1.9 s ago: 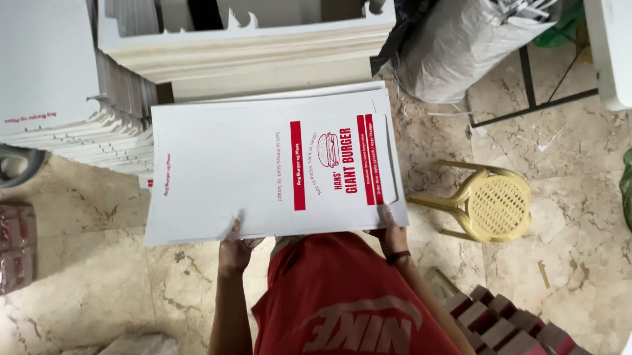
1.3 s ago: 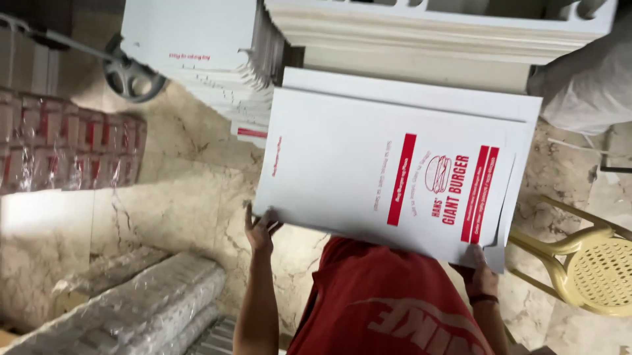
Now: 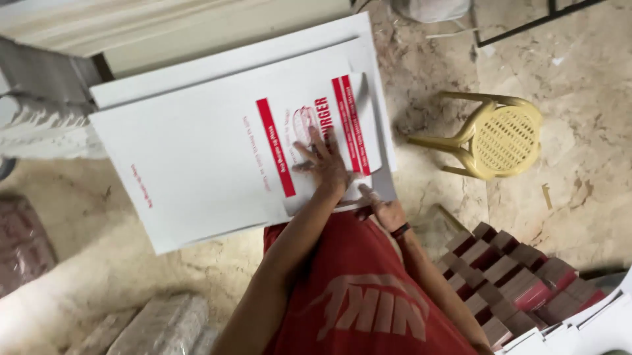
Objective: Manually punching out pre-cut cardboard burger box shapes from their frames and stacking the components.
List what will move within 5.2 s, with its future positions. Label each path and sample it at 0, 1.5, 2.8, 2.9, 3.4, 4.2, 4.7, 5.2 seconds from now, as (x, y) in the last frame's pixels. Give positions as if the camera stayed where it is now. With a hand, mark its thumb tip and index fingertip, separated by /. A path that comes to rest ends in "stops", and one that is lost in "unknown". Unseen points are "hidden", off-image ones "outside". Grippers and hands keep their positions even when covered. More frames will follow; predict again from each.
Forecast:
printed burger box blanks: (247, 148) (243, 146) (254, 140) (255, 138) (262, 132) (264, 134) stops
left hand: (358, 176)/(331, 129) (322, 127)/(337, 86) (258, 203)/(288, 191) (258, 201)/(289, 191) (276, 203)/(303, 196) (271, 195)/(303, 187) (274, 191)/(309, 182) (280, 190)/(298, 178)
right hand: (370, 193)/(361, 184) (347, 107)/(371, 111) (299, 205)/(304, 207) (291, 198)/(291, 200) (297, 203)/(298, 213) (287, 210)/(289, 208) (288, 203)/(281, 222) (282, 201)/(274, 216)

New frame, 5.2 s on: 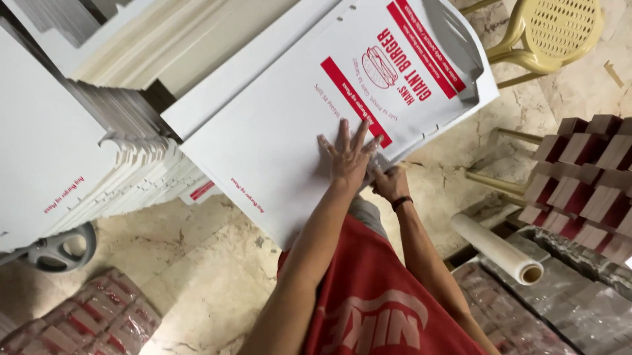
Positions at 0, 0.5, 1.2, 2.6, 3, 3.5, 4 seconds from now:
printed burger box blanks: (334, 110) (332, 106) (340, 101) (332, 128) (325, 129) (330, 122) (338, 128)
left hand: (368, 156)/(380, 137) (356, 154)/(380, 135) (350, 153)/(383, 130) (279, 230)/(296, 189) (275, 211)/(298, 188) (274, 219)/(298, 187) (254, 204)/(274, 163)
right hand: (373, 166)/(370, 184) (373, 167)/(372, 181) (372, 172)/(374, 178) (290, 235)/(291, 245) (279, 235)/(281, 252) (283, 232)/(293, 239) (256, 257)/(277, 235)

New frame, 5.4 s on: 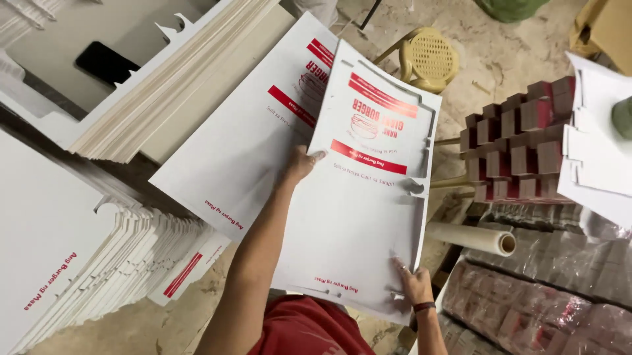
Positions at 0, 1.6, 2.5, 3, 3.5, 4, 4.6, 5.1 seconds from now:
printed burger box blanks: (357, 187) (288, 156) (276, 145) (275, 132) (286, 133) (288, 131) (291, 139) (293, 129)
left hand: (325, 153)/(325, 156) (296, 233)/(289, 229) (384, 102)/(366, 76) (374, 94)/(361, 72) (384, 109)/(369, 77) (376, 107)/(367, 76) (370, 105)/(366, 80) (334, 167)/(310, 138)
right hand: (394, 259)/(390, 267) (401, 79)/(400, 87) (384, 93)/(389, 99) (381, 98)/(394, 104) (392, 93)/(398, 106) (390, 89)/(397, 104) (396, 98)/(401, 108) (355, 149)/(354, 162)

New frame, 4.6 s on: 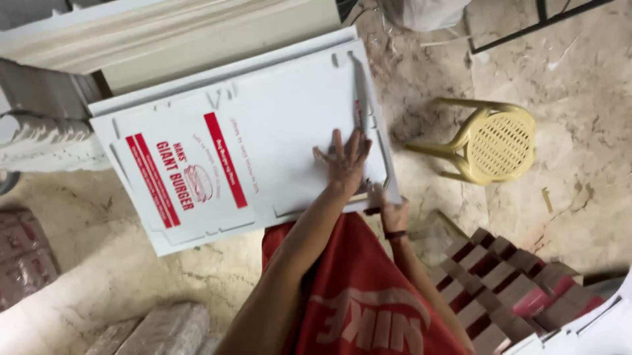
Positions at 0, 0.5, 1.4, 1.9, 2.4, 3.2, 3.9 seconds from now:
printed burger box blanks: (245, 150) (268, 134) (275, 142) (277, 146) (279, 143) (281, 146) (284, 139)
white cardboard offcut frames: hidden hidden hidden hidden hidden (260, 151) (259, 167)
left hand: (350, 169)/(367, 142) (263, 204)/(261, 163) (255, 201)/(264, 160) (256, 191)/(264, 160) (200, 195)/(164, 179) (162, 229)/(157, 228) (148, 234)/(151, 225)
right hand: (373, 185)/(374, 195) (291, 204)/(295, 207) (275, 208)/(275, 219) (264, 213)/(278, 216) (295, 214)/(298, 220) (391, 149)/(399, 150) (391, 151)/(394, 143)

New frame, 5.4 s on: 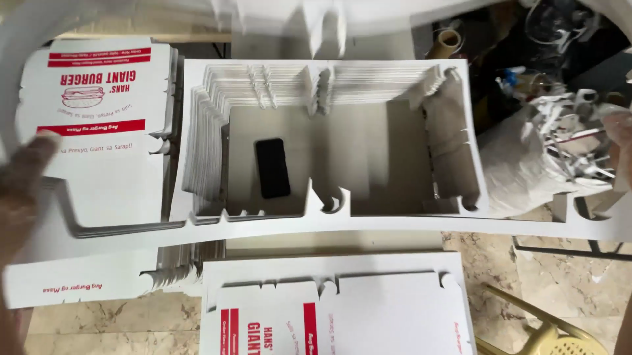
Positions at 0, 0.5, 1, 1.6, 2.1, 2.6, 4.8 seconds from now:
printed burger box blanks: (341, 320) (341, 320) (341, 320) (341, 320) (323, 331) (333, 305) (148, 158)
white cardboard offcut frames: (316, 113) (333, 142) (332, 143) (322, 143) stops
left hand: (51, 171)/(48, 145) (193, 173)/(175, 194) (221, 239)/(222, 211) (215, 234)/(224, 195) outside outside/(209, 349) (37, 179)/(6, 141)
right hand: (605, 145)/(595, 155) (473, 159)/(485, 154) (439, 237)/(435, 214) (436, 230)/(431, 209) (440, 336)/(454, 324) (449, 320)/(455, 318) (136, 261)/(159, 260)

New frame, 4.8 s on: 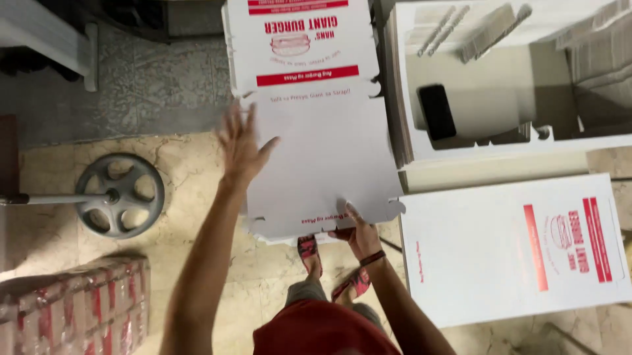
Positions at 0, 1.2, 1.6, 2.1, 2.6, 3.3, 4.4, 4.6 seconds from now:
printed burger box blanks: (314, 113) (304, 122) stops
pre-cut printed cardboard sheets: (513, 248) (513, 248) (513, 248) (522, 239) (525, 245) (532, 254) (558, 255) (541, 252)
right hand: (346, 203)/(347, 204) (549, 324)/(536, 333) (609, 308)/(602, 307) (604, 270)/(598, 272) (612, 273)/(609, 274) (611, 274)/(610, 275) outside/(621, 278) (622, 292)/(607, 288)

